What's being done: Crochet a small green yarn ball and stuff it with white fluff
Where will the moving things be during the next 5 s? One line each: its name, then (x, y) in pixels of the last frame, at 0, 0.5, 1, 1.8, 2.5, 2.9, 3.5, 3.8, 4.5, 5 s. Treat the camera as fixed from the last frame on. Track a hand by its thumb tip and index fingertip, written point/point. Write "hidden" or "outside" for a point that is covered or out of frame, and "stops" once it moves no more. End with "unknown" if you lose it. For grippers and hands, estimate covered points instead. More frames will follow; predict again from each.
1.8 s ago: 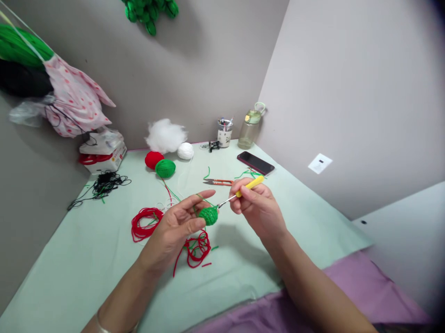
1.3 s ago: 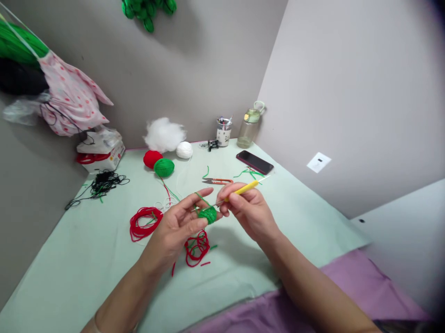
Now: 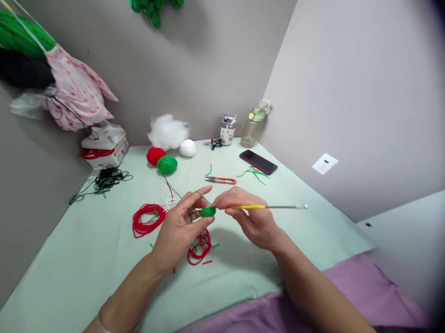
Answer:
yellow-handled crochet hook: (251, 207) (249, 219) (256, 197) (247, 220) (249, 220) (254, 192) (238, 242) (240, 244) (253, 193) (241, 193)
small green crocheted ball: (208, 212) (207, 209) (209, 208) (207, 209) (204, 205) (206, 206) (206, 205) (213, 207) (207, 219) (201, 223)
left hand: (215, 215)/(213, 188) (215, 210)/(208, 189) (215, 211)/(206, 184) (213, 211)/(207, 190) (209, 208)/(203, 189) (209, 209)/(203, 188) (211, 208)/(204, 187) (213, 205)/(211, 186) (208, 222)/(214, 187) (201, 234)/(216, 194)
right hand: (227, 209)/(217, 211) (223, 212)/(213, 214) (235, 200)/(222, 203) (222, 213)/(213, 214) (222, 210)/(211, 211) (231, 197)/(221, 200) (217, 214)/(208, 215) (223, 218)/(208, 219) (236, 199)/(227, 202) (229, 199)/(224, 206)

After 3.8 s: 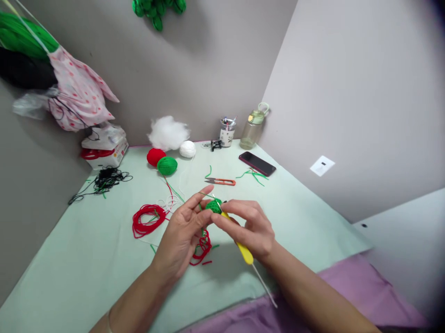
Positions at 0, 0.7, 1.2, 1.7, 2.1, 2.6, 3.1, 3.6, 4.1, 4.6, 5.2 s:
yellow-handled crochet hook: (240, 243) (252, 194) (241, 194) (242, 197) (245, 198) (245, 193) (245, 190) (242, 193) (245, 232) (247, 189) (233, 210)
small green crocheted ball: (213, 207) (207, 219) (202, 224) (208, 215) (211, 214) (211, 217) (213, 212) (213, 210) (213, 212) (204, 214) (208, 214)
left hand: (214, 206)/(212, 187) (209, 222)/(215, 188) (202, 234)/(217, 195) (208, 220)/(214, 189) (208, 206)/(223, 200) (209, 208)/(219, 193) (211, 209)/(213, 187) (211, 206)/(206, 179) (216, 211)/(212, 187) (203, 210)/(215, 192) (219, 215)/(207, 184)
right hand: (224, 218)/(209, 219) (237, 199)/(227, 203) (229, 199)/(224, 206) (222, 204)/(216, 207) (225, 203)/(216, 205) (229, 200)/(222, 202) (229, 195)/(223, 199) (228, 197)/(223, 196) (220, 213)/(212, 210) (235, 189)/(229, 195) (210, 211)/(206, 208)

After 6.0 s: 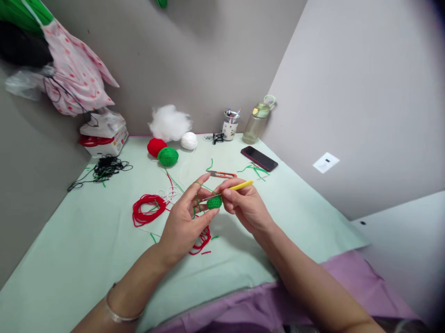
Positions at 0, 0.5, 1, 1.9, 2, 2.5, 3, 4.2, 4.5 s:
yellow-handled crochet hook: (240, 186) (242, 182) (241, 179) (236, 186) (233, 188) (230, 194) (228, 190) (224, 191) (226, 185)
small green crocheted ball: (214, 202) (213, 204) (213, 205) (215, 207) (213, 210) (210, 217) (210, 212) (206, 205) (208, 205)
left hand: (219, 207)/(210, 177) (218, 208)/(208, 175) (216, 209)/(210, 177) (214, 203)/(219, 184) (216, 203)/(219, 184) (220, 206)/(217, 190) (221, 204)/(217, 190) (218, 206)/(219, 191) (213, 204)/(215, 188)
right hand: (223, 190)/(220, 192) (228, 187)/(222, 191) (230, 183)/(225, 195) (218, 196)/(220, 201) (216, 199)/(218, 204) (213, 207)/(216, 212) (212, 203)/(217, 209) (209, 202)/(213, 208) (216, 190)/(214, 197)

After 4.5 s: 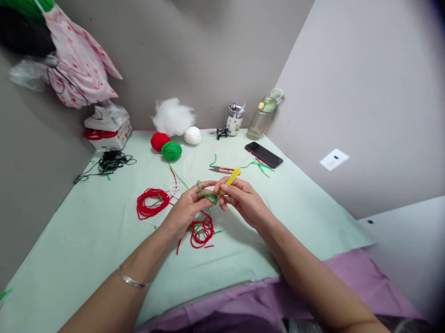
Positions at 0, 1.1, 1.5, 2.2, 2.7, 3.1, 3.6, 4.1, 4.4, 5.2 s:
yellow-handled crochet hook: (231, 179) (227, 187) (230, 184) (229, 185) (229, 193) (237, 188) (239, 187) (236, 193) (236, 189) (236, 188)
left hand: (217, 199)/(219, 183) (214, 194)/(208, 177) (215, 193)/(214, 179) (218, 195)/(210, 175) (218, 196)/(216, 179) (213, 194)/(205, 173) (214, 192)/(212, 176) (212, 196)/(206, 174) (213, 193)/(210, 175) (212, 192)/(214, 181)
right hand: (220, 184)/(218, 191) (213, 202)/(218, 194) (211, 199)/(219, 195) (210, 194)/(210, 196) (205, 195)/(215, 208) (209, 195)/(223, 196) (213, 193)/(226, 195) (209, 201)/(222, 200) stops

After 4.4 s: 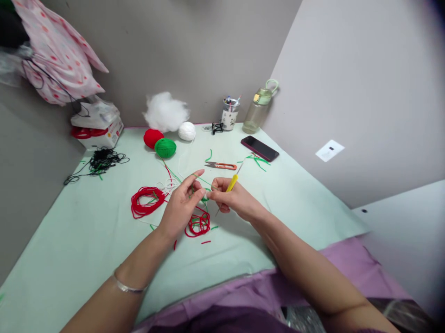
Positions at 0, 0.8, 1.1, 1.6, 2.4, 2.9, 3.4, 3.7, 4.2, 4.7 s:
yellow-handled crochet hook: (232, 184) (231, 183) (236, 178) (246, 178) (240, 185) (237, 185) (237, 188) (238, 188) (241, 184) (246, 188)
small green crocheted ball: (205, 196) (206, 199) (214, 196) (213, 192) (207, 187) (212, 201) (213, 210) (215, 210) (213, 200) (210, 188)
small coil of red yarn: (197, 222) (197, 222) (197, 222) (197, 222) (197, 222) (180, 212) (150, 200) hidden hidden hidden
left hand: (208, 189)/(205, 171) (208, 188)/(209, 177) (216, 202)/(214, 173) (215, 195)/(200, 159) (210, 187)/(183, 154) (166, 157)/(172, 155) unknown
right hand: (204, 196)/(220, 194) (208, 197)/(220, 196) (215, 192)/(227, 192) (222, 182)/(224, 181) (213, 188)/(212, 185) (215, 195)/(215, 192) (215, 205)/(215, 201) (217, 205)/(217, 201) (215, 195)/(216, 192) (216, 186)/(217, 188)

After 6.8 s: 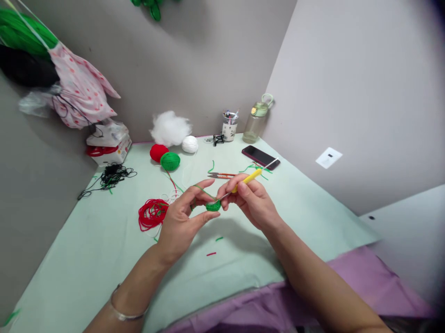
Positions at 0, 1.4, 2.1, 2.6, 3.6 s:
yellow-handled crochet hook: (248, 179) (247, 208) (255, 211) (251, 183) (247, 180)
small green crocheted ball: (213, 205) (205, 199) (209, 200) (207, 203) (211, 201)
left hand: (219, 211)/(212, 182) (212, 199)/(201, 178) (211, 198)/(213, 181) (211, 205)/(212, 182) (213, 203)/(214, 184)
right hand: (240, 181)/(231, 192) (223, 203)/(212, 202) (226, 203)/(217, 200) (237, 184)/(231, 190) (233, 183)/(226, 189)

